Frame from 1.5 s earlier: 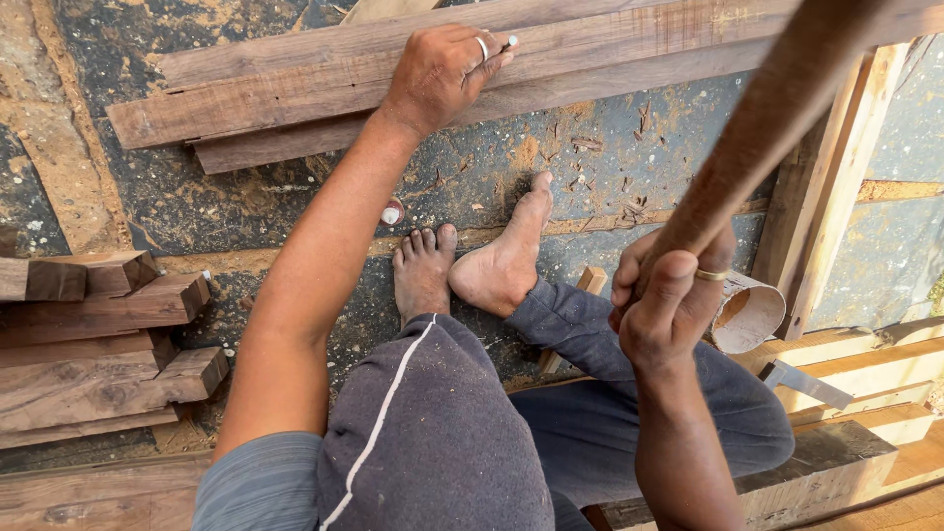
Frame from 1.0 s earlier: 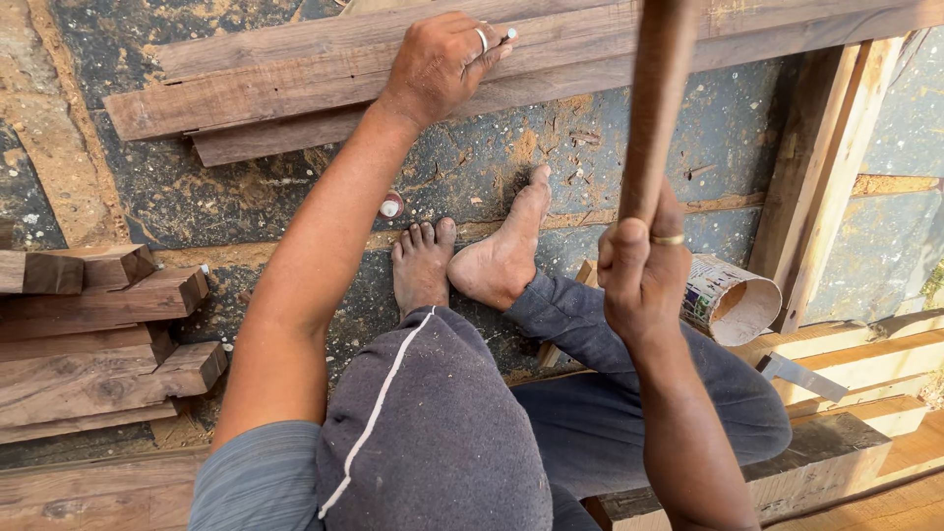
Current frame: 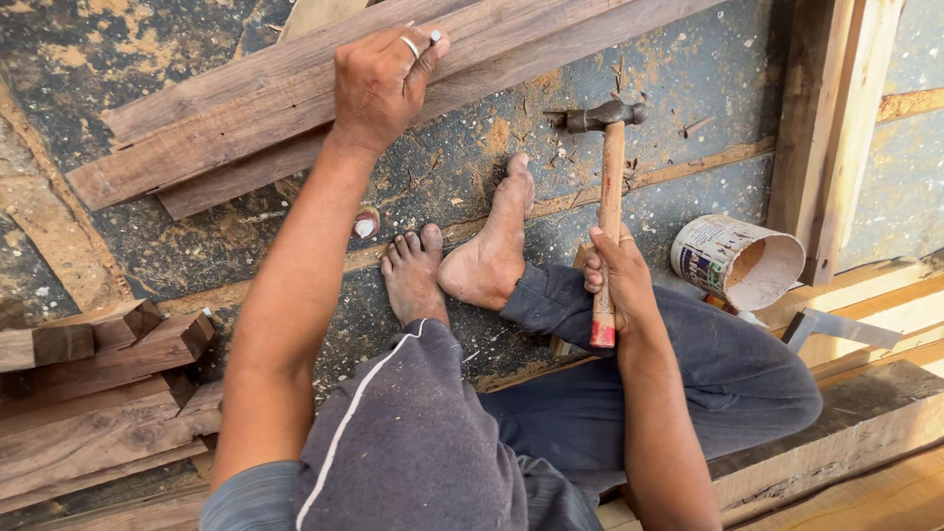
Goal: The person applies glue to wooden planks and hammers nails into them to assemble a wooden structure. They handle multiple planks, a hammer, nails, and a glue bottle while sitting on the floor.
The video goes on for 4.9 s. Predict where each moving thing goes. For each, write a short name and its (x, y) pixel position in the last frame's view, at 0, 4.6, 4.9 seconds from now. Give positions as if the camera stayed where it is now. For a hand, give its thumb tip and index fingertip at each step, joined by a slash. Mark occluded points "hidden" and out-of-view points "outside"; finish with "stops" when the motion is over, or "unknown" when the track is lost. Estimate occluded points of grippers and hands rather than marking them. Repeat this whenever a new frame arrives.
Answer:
wooden-handled hammer: (611, 199) (601, 111) (629, 170)
metal nail: (434, 38) hidden (518, 10)
left hand: (439, 41)/(431, 39) (523, 20)/(511, 7) (525, 45)/outside
right hand: (594, 230)/(594, 213) (616, 195)/(633, 145) (613, 223)/(606, 201)

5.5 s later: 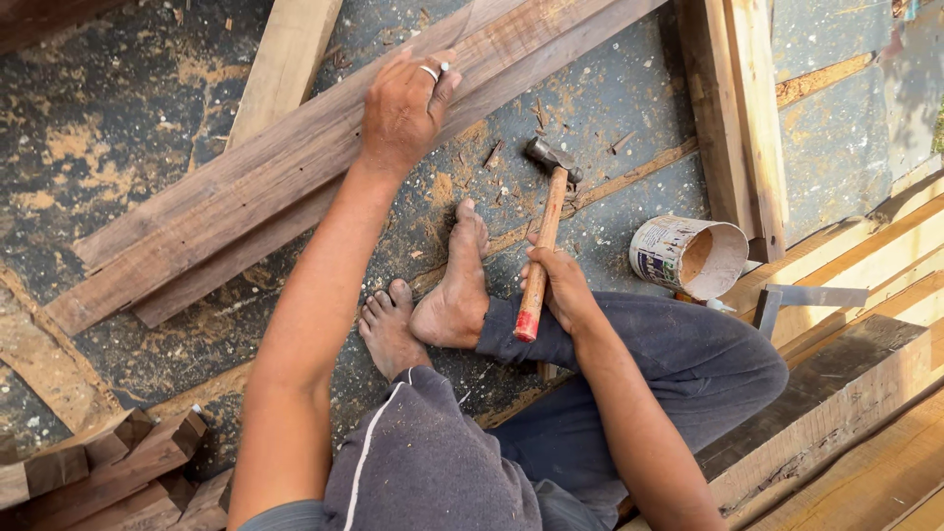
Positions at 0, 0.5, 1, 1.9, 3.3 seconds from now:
wooden-handled hammer: (547, 229) (545, 232) (537, 232) (514, 245) (570, 227)
metal nail: (444, 69) (429, 84) (469, 62) hidden (207, 228)
stack of long dark wooden planks: (443, 96) (443, 96) (443, 96) (423, 91) (372, 170)
left hand: (454, 85)/(445, 60) (448, 73)/(446, 68) (454, 45)/(457, 36) (365, 181)/(298, 108) (263, 250)/(205, 214)
right hand: (533, 253)/(527, 238) (523, 256)/(531, 235) (513, 252)/(549, 212) (582, 55)/(552, 66) (563, 228)/(573, 203)

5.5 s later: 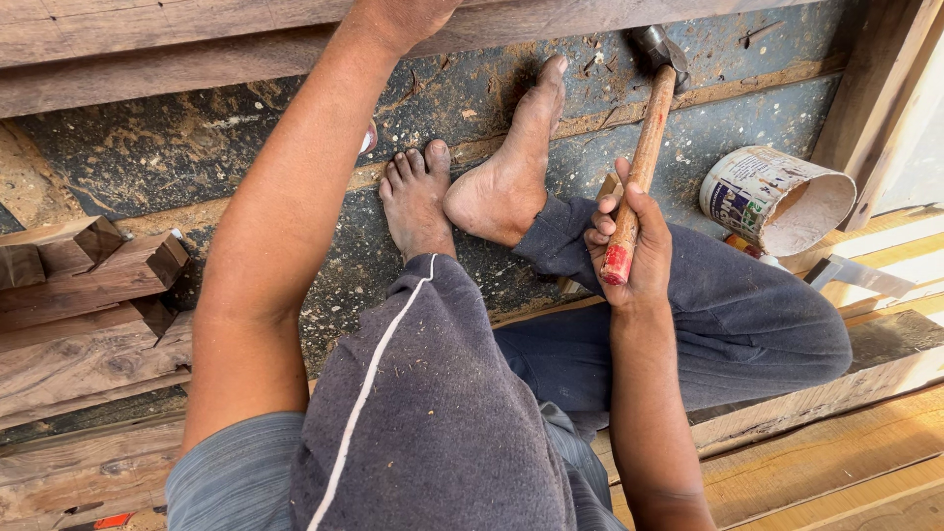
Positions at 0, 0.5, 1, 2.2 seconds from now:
wooden-handled hammer: (646, 155) (707, 185) (600, 140) (690, 144)
right hand: (637, 188)/(620, 163) (606, 280)/(642, 231) (606, 240)/(636, 185) (652, 229)/(665, 188)

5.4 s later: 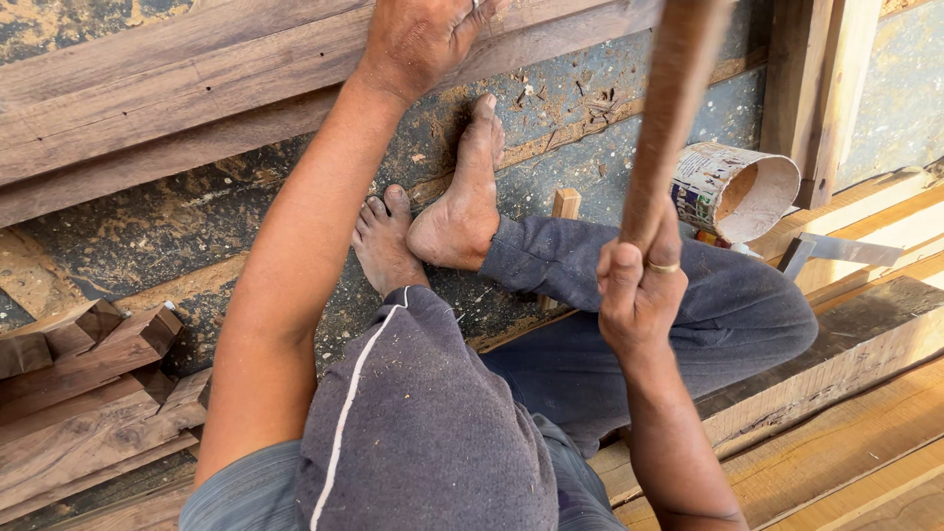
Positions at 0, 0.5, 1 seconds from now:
wooden-handled hammer: (664, 125) (613, 121) (611, 110)
right hand: (616, 241)/(646, 187) (616, 227)/(651, 172) (617, 217)/(642, 168)

